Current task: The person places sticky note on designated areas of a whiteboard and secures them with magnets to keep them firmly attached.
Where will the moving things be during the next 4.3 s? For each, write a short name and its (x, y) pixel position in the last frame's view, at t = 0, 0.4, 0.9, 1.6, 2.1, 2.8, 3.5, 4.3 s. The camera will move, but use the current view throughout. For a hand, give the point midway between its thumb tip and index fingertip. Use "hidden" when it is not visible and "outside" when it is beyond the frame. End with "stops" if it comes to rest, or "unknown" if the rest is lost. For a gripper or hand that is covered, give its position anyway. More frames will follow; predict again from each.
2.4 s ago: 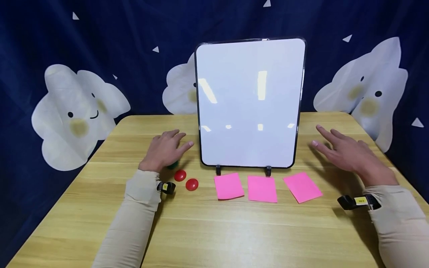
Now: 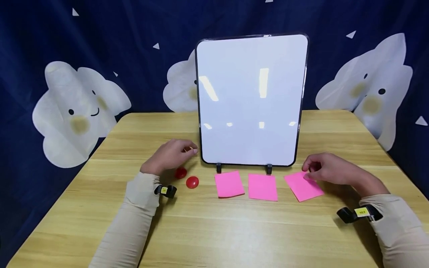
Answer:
pink sticky note: (304, 186) (303, 186) (302, 185) (301, 182) (300, 178) (300, 174) (301, 170) (304, 163)
round red magnet: (192, 182) (192, 182) (192, 182) (192, 182) (193, 181) (194, 174) (194, 171) (195, 170)
left hand: (195, 152) (192, 156) (192, 171) (195, 178) (194, 179) (195, 174) (195, 171) (196, 169)
right hand: (304, 176) (305, 176) (306, 176) (307, 173) (308, 169) (308, 164) (309, 160) (314, 154)

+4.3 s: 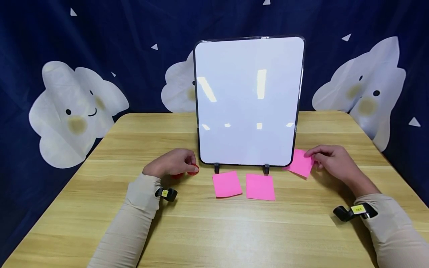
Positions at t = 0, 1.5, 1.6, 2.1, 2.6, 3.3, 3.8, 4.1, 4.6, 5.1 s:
pink sticky note: (301, 163) (312, 143) (313, 142) (315, 139) (315, 136) (314, 130) (320, 120) (320, 116) (309, 114) (298, 113)
right hand: (311, 155) (330, 141) (330, 140) (332, 136) (333, 133) (332, 125) (339, 117) (339, 114) (328, 111) (314, 110)

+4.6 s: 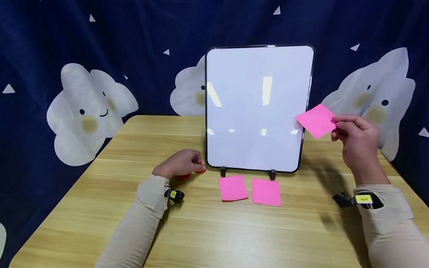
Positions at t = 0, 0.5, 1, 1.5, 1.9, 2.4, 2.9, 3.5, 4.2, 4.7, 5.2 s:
pink sticky note: (318, 121) (307, 119) (302, 118) (298, 118) (296, 120) (293, 123) stops
right hand: (336, 118) (323, 116) (315, 118) (312, 116) (310, 117) (308, 115) stops

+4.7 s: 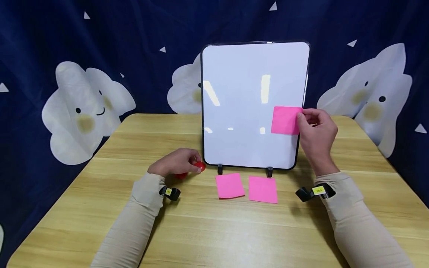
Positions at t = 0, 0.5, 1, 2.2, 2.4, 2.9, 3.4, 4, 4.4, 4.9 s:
round red magnet: (199, 167) (199, 166) (198, 164) (197, 160) (197, 160) (195, 158) (194, 155) (194, 152) (193, 149) (192, 145)
left hand: (199, 168) (199, 168) (197, 167) (198, 162) (198, 162) (197, 158) (196, 156) (195, 152) (195, 149) (194, 146)

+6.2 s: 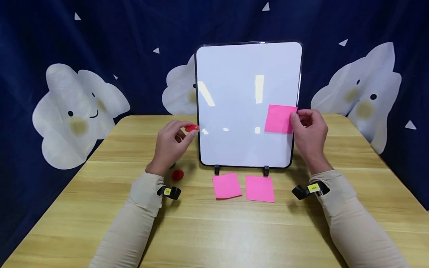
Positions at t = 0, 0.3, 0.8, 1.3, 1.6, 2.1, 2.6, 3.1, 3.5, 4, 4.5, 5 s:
round red magnet: (192, 129) (200, 127) (217, 129) (232, 130) (237, 131) (250, 127) (258, 123) (266, 120) (274, 116) (279, 112) (282, 109) (284, 108)
left hand: (192, 129) (201, 128) (218, 130) (232, 132) (237, 132) (252, 129) (259, 125) (267, 124) (276, 118) (281, 112) (285, 109) (286, 110)

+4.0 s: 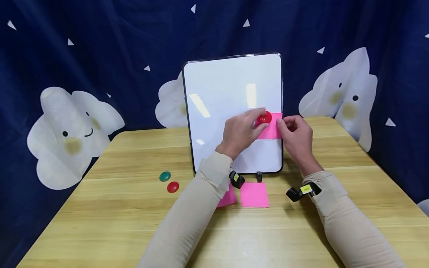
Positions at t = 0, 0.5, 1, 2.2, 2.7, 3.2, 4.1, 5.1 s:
left hand: (266, 118) (270, 114) (271, 116) (271, 114) (267, 115) (259, 134) (242, 157) (229, 167)
right hand: (281, 120) (281, 120) (281, 120) (282, 119) (282, 120) (285, 120) (286, 123) (266, 151)

